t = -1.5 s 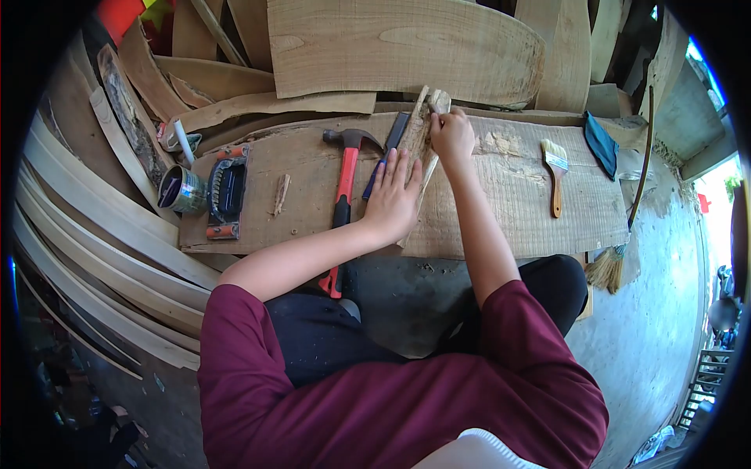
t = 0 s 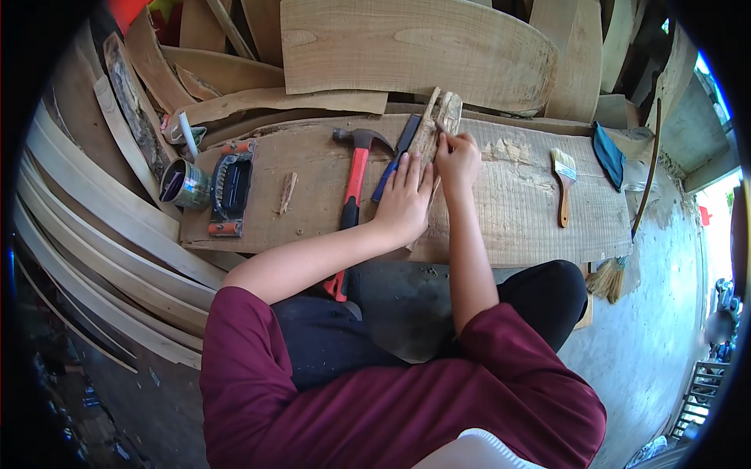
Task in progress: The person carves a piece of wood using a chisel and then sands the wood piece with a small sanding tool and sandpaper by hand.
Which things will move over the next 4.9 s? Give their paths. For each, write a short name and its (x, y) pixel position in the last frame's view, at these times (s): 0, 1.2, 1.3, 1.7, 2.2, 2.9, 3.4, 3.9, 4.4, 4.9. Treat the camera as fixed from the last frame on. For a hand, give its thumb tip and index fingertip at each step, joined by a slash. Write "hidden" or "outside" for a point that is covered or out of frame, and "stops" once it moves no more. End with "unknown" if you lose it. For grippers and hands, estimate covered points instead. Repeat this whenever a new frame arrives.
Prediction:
folded piece of sandpaper: (442, 131) (449, 118) (451, 115) (448, 129) (448, 129) (444, 125) (444, 128) (440, 128) hidden hidden
right hand: (445, 134)/(444, 134) (450, 121)/(451, 124) (451, 118)/(452, 120) (448, 131)/(449, 134) stops

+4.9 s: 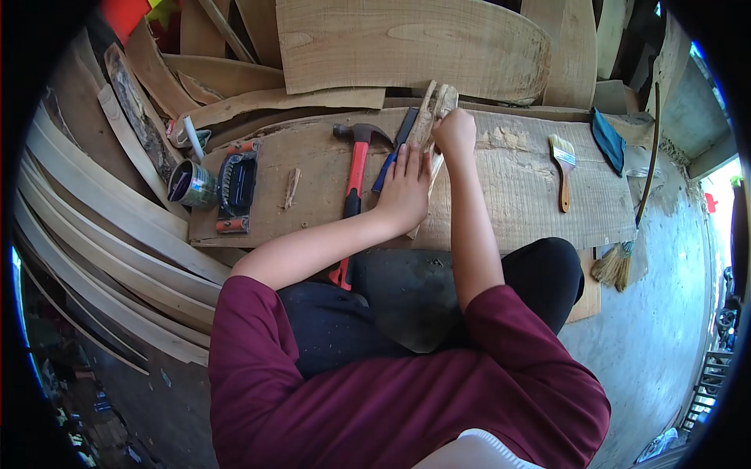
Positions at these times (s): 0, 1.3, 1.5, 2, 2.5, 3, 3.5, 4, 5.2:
narrow carved wood piece: (424, 151) (424, 152) (424, 149) (424, 152) (424, 152) (424, 151) (425, 150) (424, 151) (418, 167)

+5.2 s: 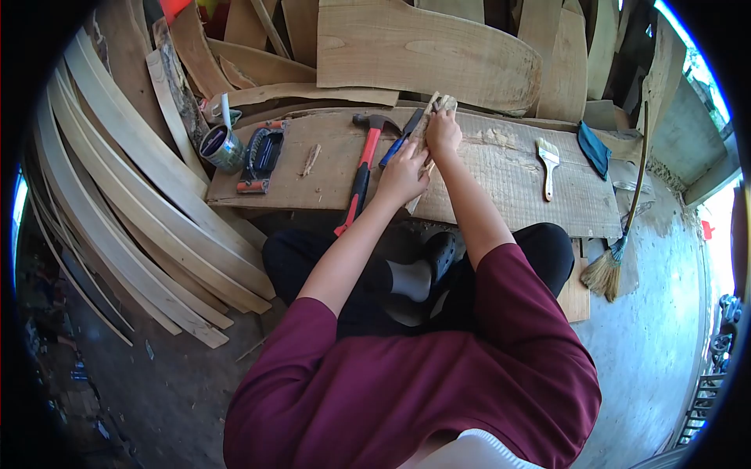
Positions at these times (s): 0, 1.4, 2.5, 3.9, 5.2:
narrow carved wood piece: (420, 150) (422, 152) (421, 151) (421, 169) (421, 168)
folded piece of sandpaper: (437, 111) (435, 111) (435, 111) (407, 159) (445, 111)
left hand: (425, 173)/(428, 149) (425, 169)/(426, 152) (425, 168)/(426, 153) (412, 159)/(407, 147) (443, 112)/(442, 114)
right hand: (435, 116)/(438, 114) (430, 114)/(437, 117) (430, 115)/(437, 117) (418, 156)/(424, 160) (392, 174)/(415, 153)

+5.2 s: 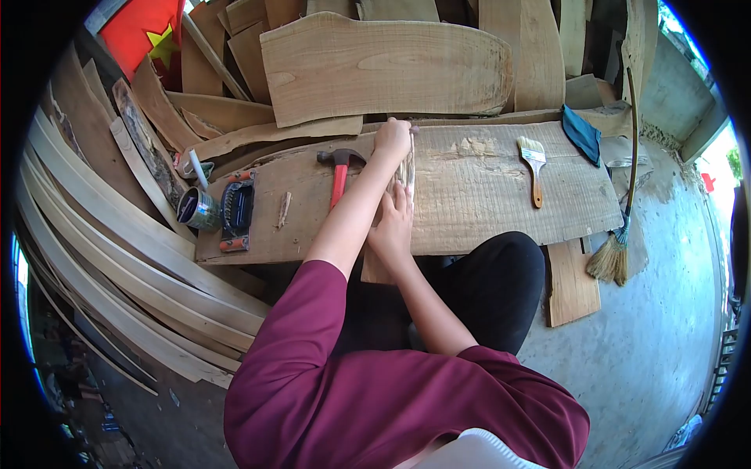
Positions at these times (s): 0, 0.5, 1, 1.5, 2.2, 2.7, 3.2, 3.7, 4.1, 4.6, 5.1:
narrow carved wood piece: (393, 202) (394, 201) (393, 203) (391, 201) (390, 203) (387, 200) (387, 196) (387, 191) (386, 195) (393, 215) (396, 217)
folded piece of sandpaper: (412, 129) (412, 128) (412, 129) (412, 130) hidden hidden hidden (375, 147) (319, 251) (311, 291) (310, 302)
left hand: (409, 131)/(410, 133) (406, 131)/(410, 131) (406, 132)/(406, 131) (410, 130)/(407, 132) (407, 142)/(400, 142) (401, 130)/(393, 128) (402, 135)/(398, 137) (371, 151)/(371, 145) (319, 254)/(324, 259) (318, 298)/(321, 304) (309, 310)/(317, 327)

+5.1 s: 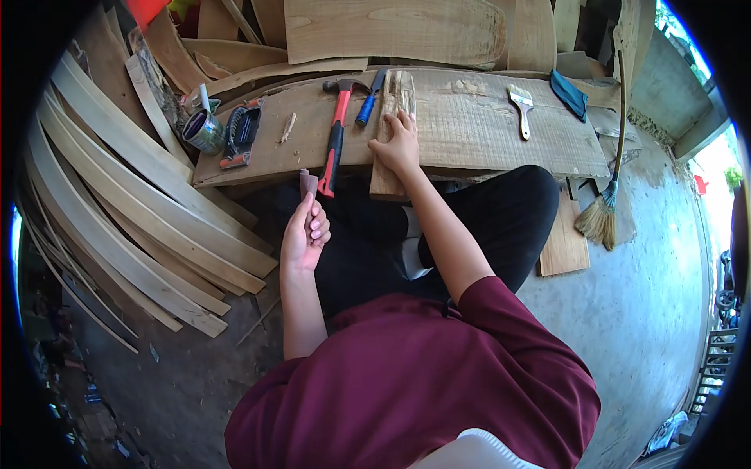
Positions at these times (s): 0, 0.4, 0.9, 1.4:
folded piece of sandpaper: (309, 184) (322, 191) (320, 212) (322, 196)
left hand: (307, 193)/(312, 212) (319, 201)/(324, 220) (320, 223)/(325, 240) (323, 205)/(329, 220)
right hand: (373, 142)/(388, 115) (381, 127)/(386, 114) stops

